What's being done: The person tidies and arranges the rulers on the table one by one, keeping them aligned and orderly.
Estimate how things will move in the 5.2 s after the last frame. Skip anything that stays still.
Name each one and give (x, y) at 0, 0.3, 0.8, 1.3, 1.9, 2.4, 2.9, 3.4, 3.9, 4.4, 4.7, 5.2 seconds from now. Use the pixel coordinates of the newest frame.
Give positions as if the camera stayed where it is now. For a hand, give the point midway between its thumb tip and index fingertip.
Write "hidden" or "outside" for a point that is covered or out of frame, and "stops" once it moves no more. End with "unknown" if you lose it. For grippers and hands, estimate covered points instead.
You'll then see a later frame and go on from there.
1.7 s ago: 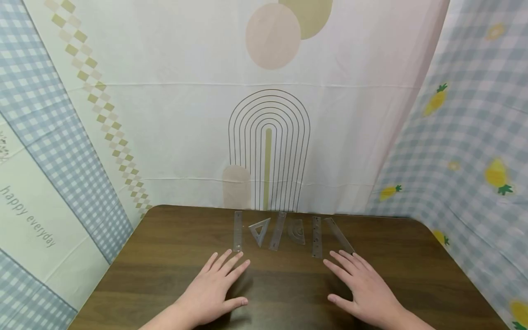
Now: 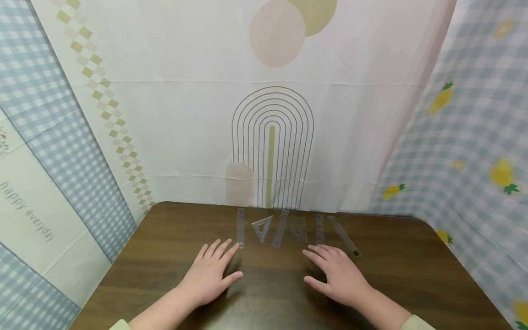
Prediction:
left hand: (243, 257) (241, 256) (239, 253) (238, 249) (239, 246) stops
right hand: (305, 263) (300, 260) (292, 252) unknown

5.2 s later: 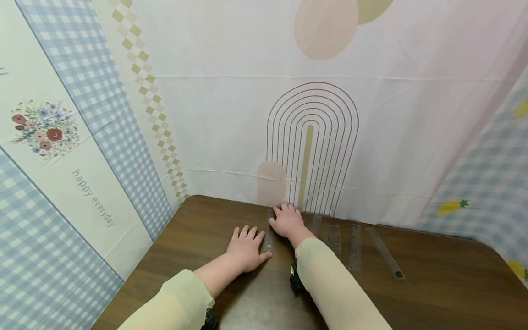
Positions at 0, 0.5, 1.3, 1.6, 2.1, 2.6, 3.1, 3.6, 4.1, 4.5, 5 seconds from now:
clear plastic straight ruler: (269, 230) (269, 230) (272, 225) (273, 224) (273, 222) (273, 222) (275, 223) (282, 223) (287, 228) (289, 235) (288, 242)
right hand: (273, 211) (274, 210) (277, 208) (278, 205) (277, 202) (277, 202) (281, 202) (287, 203) (292, 208) (293, 214) (293, 220)

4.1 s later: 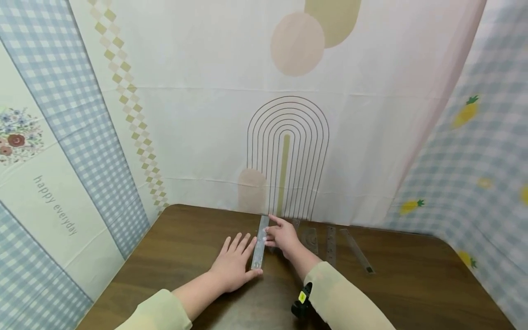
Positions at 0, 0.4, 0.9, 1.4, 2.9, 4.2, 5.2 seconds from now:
clear plastic straight ruler: (261, 242) (262, 250) (260, 257) (256, 265) (251, 281) (253, 288) (254, 290)
left hand: (261, 254) (263, 260) (262, 268) (259, 275) (256, 291) unknown
right hand: (270, 221) (270, 227) (270, 234) (266, 240) (261, 258) (259, 263) (258, 263)

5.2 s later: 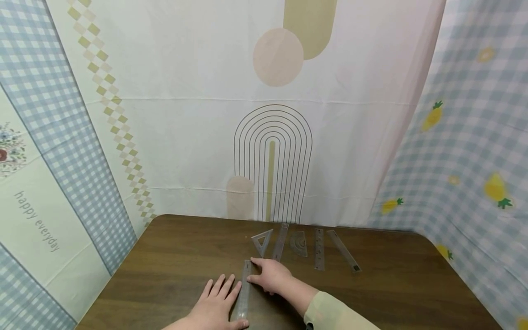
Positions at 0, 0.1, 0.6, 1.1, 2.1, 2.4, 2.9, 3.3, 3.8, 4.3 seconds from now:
clear plastic straight ruler: (245, 290) (245, 290) (245, 289) (242, 306) stops
right hand: (250, 268) (250, 268) (249, 268) (251, 265) (268, 265) (274, 265) (280, 264) (284, 262) (287, 257) (290, 252)

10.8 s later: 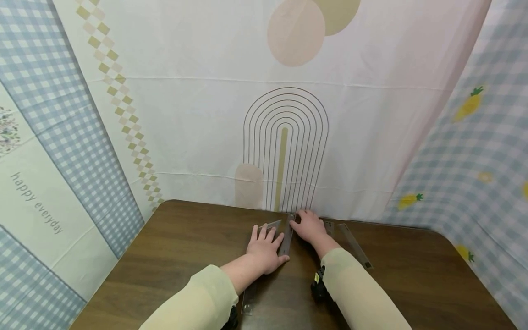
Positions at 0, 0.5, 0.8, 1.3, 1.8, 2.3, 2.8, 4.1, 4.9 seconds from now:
clear plastic straight ruler: (288, 235) (287, 233) (286, 232) (286, 232) (286, 232) (287, 232) (289, 234) (286, 245) (281, 258)
right hand: (295, 217) (293, 213) (292, 212) (291, 212) (291, 212) (292, 212) (294, 212) (292, 222) (288, 234)

